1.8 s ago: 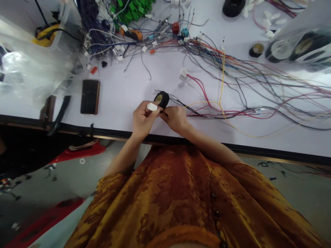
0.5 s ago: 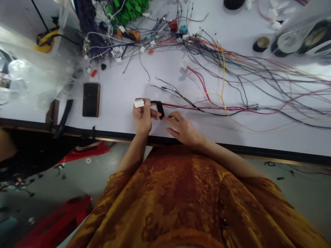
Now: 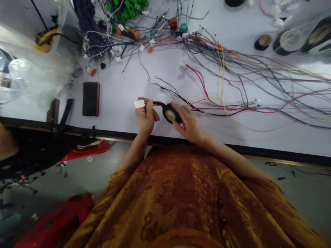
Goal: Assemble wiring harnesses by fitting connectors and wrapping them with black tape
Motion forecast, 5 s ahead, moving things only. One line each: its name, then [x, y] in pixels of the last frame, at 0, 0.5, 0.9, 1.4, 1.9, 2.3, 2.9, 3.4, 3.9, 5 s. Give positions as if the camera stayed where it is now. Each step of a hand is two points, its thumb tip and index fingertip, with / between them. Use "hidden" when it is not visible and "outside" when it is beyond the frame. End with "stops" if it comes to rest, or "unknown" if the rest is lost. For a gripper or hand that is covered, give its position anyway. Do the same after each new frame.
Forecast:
black tape roll: [172, 114] [179, 107] [170, 101] [177, 96] [182, 92] [178, 104] [192, 107] [189, 88] [185, 102] hidden
wiring harness with white connectors: [158, 103] [162, 103] [165, 111] [169, 109] [169, 100] [166, 98] [170, 99] [175, 107] [182, 114] [178, 105]
left hand: [149, 99]/[150, 103] [155, 100]/[156, 103] [170, 111]/[170, 111] [177, 109]/[176, 106] [175, 101]/[173, 99] [169, 96]/[167, 97] [172, 98]/[172, 99] [182, 107]/[182, 108] [192, 110]/[192, 107] [188, 106]/[185, 106]
right hand: [175, 118]/[172, 108] [180, 109]/[175, 100] [171, 93]/[172, 90] [174, 97]/[177, 90] [183, 101]/[186, 93] [191, 116]/[188, 109] [194, 118]/[189, 107] [195, 86]/[190, 82] [185, 98]/[186, 94] unknown

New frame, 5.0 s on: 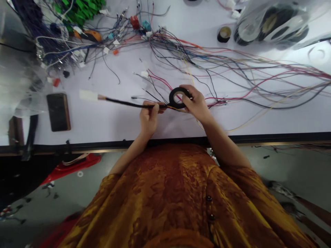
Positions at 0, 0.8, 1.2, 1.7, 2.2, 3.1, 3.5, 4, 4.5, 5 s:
black tape roll: hidden hidden [160, 105] [173, 100] [178, 110] [180, 127] [180, 135] stops
wiring harness with white connectors: [150, 106] [163, 101] [167, 121] [170, 122] [158, 109] [161, 110] [155, 113] [153, 112] [158, 113] [168, 112]
left hand: [159, 107]/[158, 106] [174, 104]/[171, 105] [171, 115]/[172, 116] [172, 118]/[171, 120] [171, 108]/[166, 111] [173, 108]/[166, 110] [167, 113]/[163, 112] [155, 116]/[156, 119] [149, 116]/[152, 114] [174, 112]/[173, 112]

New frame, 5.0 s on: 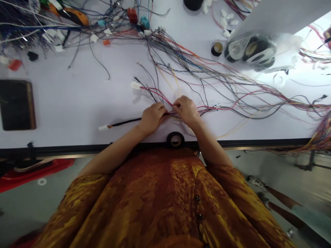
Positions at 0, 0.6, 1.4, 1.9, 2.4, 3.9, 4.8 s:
wiring harness with white connectors: [163, 114] [165, 112] [163, 107] [160, 110] [155, 110] [148, 114] [147, 118]
left hand: [169, 115]/[168, 115] [169, 96]/[168, 93] [159, 82]/[161, 75] [155, 93]/[153, 84] [129, 92]/[131, 96] [123, 82]/[132, 93] [117, 84]/[129, 97]
right hand: [175, 106]/[173, 107] [179, 107]/[181, 108] [179, 106]/[177, 103] [180, 102]/[178, 100] [151, 90]/[150, 93] [143, 104]/[141, 104] [142, 102]/[146, 106]

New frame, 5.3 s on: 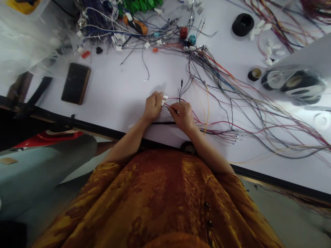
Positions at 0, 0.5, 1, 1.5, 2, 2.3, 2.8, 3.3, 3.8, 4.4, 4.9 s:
wiring harness with white connectors: [168, 122] [168, 123] [167, 123] [173, 122] [178, 115] [176, 115] [179, 118] stops
left hand: [163, 91]/[161, 102] [163, 93]/[163, 102] [169, 98]/[167, 107] [172, 99]/[167, 105] [167, 102]/[163, 106] [163, 106]/[161, 109] [161, 106]/[159, 111] [161, 107]/[159, 112] [163, 66]/[165, 66] [171, 51]/[173, 50] [181, 59]/[182, 58]
right hand: [168, 107]/[169, 113] [168, 108]/[169, 113] [168, 108]/[169, 114] [169, 107]/[172, 105] [175, 117]/[176, 115] [176, 117]/[175, 116] [209, 93]/[206, 91] [217, 89]/[214, 86] [215, 90]/[213, 87] [216, 90]/[213, 87] [235, 96]/[233, 91]

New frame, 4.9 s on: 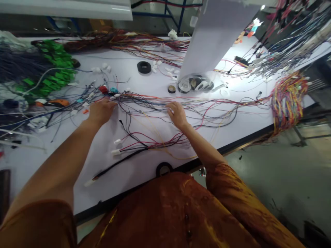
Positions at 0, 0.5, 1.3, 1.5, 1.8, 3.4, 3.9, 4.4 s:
left hand: [114, 106]/[115, 104] [112, 104]/[114, 102] [118, 105]/[118, 104] [118, 105]/[118, 103] [115, 105]/[116, 104] [174, 114]/[176, 107] [112, 123]/[130, 117] [101, 168]/[99, 158]
right hand: [168, 109]/[165, 107] [192, 116]/[190, 114] [164, 107]/[163, 108] [167, 105]/[166, 107] [176, 101]/[174, 104] [194, 97]/[190, 103] [156, 144]/[149, 134] [94, 136]/[100, 139]

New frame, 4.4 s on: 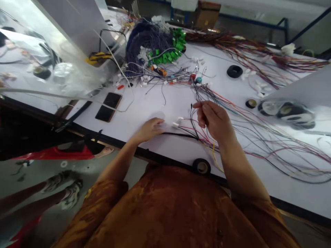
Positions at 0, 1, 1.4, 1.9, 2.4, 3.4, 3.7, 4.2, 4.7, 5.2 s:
left hand: [164, 129]/[165, 122] [179, 125]/[177, 124] [179, 119]/[179, 121] [179, 121]/[179, 122] [179, 124]/[178, 123] [179, 126]/[177, 127] stops
right hand: [202, 103]/[194, 108] [188, 127]/[189, 129] [187, 128]/[189, 132] [186, 128]/[186, 131] [184, 129]/[184, 133] [181, 131]/[180, 134] [183, 129]/[182, 133] [184, 129]/[183, 134] [184, 131]/[184, 134] [183, 130]/[182, 133]

